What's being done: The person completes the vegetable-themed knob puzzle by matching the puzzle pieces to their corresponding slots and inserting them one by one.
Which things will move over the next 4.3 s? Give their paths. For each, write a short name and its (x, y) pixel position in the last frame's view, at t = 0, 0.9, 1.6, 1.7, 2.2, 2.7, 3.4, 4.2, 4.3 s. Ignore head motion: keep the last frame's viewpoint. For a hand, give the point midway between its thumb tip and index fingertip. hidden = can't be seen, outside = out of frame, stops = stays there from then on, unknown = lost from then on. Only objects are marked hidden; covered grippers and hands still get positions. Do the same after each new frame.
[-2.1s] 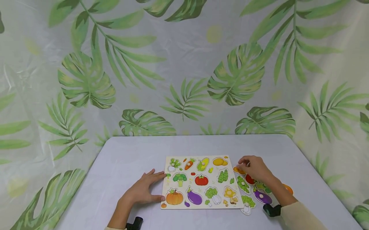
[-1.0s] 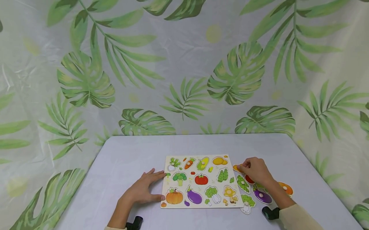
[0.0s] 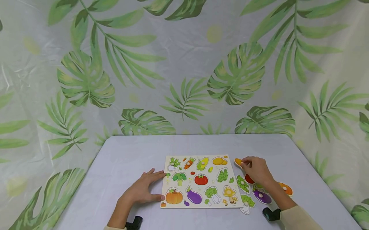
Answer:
orange-yellow potato puzzle piece: (240, 163) (236, 160) (226, 158) (225, 158) (221, 159) stops
right hand: (242, 163) (239, 159) (229, 157) (227, 157) (223, 157) (221, 159) (221, 160) (232, 160) (234, 161)

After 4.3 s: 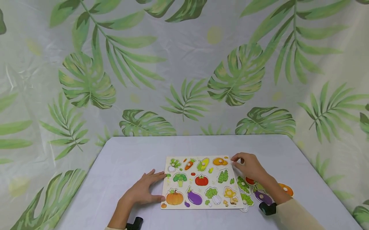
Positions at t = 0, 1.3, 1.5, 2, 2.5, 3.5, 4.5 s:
green broccoli puzzle piece: (265, 185) (265, 185) (265, 185) (265, 185) (263, 184) (264, 183) (256, 177)
right hand: (234, 161) (261, 175) (263, 178) (264, 184) (265, 185) (266, 183) (258, 176)

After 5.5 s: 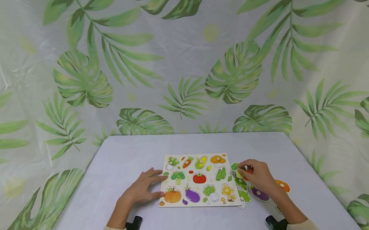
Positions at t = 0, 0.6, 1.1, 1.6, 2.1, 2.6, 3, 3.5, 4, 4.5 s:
green broccoli puzzle piece: (238, 169) (204, 168) (184, 173) (178, 176) (177, 177) (173, 178) stops
right hand: (239, 168) (208, 168) (187, 172) (181, 175) (178, 176) (175, 177) (175, 178) (189, 173) (207, 167) (226, 165)

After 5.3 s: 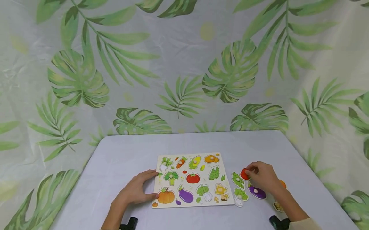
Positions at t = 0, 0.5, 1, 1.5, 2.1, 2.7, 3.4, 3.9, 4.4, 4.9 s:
red tomato puzzle piece: (246, 174) (246, 174) (246, 172) (244, 169) (232, 166) (215, 166) (197, 172) (193, 177) stops
right hand: (247, 171) (247, 173) (247, 171) (245, 168) (233, 165) (216, 165) (199, 172) (194, 176) stops

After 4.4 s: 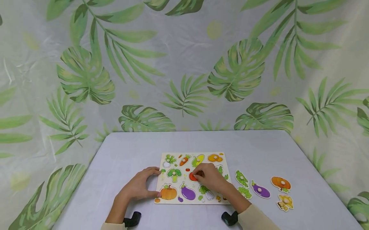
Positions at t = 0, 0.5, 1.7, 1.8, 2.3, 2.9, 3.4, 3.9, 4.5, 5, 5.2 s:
green pea pod puzzle piece: (242, 178) (242, 178) (242, 178) (242, 178) (242, 178) (242, 178) (242, 178) (242, 177) (239, 172) (235, 170) (232, 170)
right hand: (195, 175) (195, 175) (219, 167) (222, 167) (234, 168) (240, 174) (241, 178) (242, 176) (241, 172) (238, 170) (235, 169)

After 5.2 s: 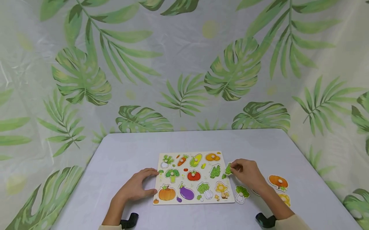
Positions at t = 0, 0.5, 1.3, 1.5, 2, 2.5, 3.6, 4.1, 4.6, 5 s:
green pea pod puzzle piece: (229, 169) (220, 168) (215, 170) stops
right hand: (232, 168) (223, 167) (217, 170) (216, 171) (216, 171) (216, 172) (243, 168) (266, 171) (274, 177) (279, 179)

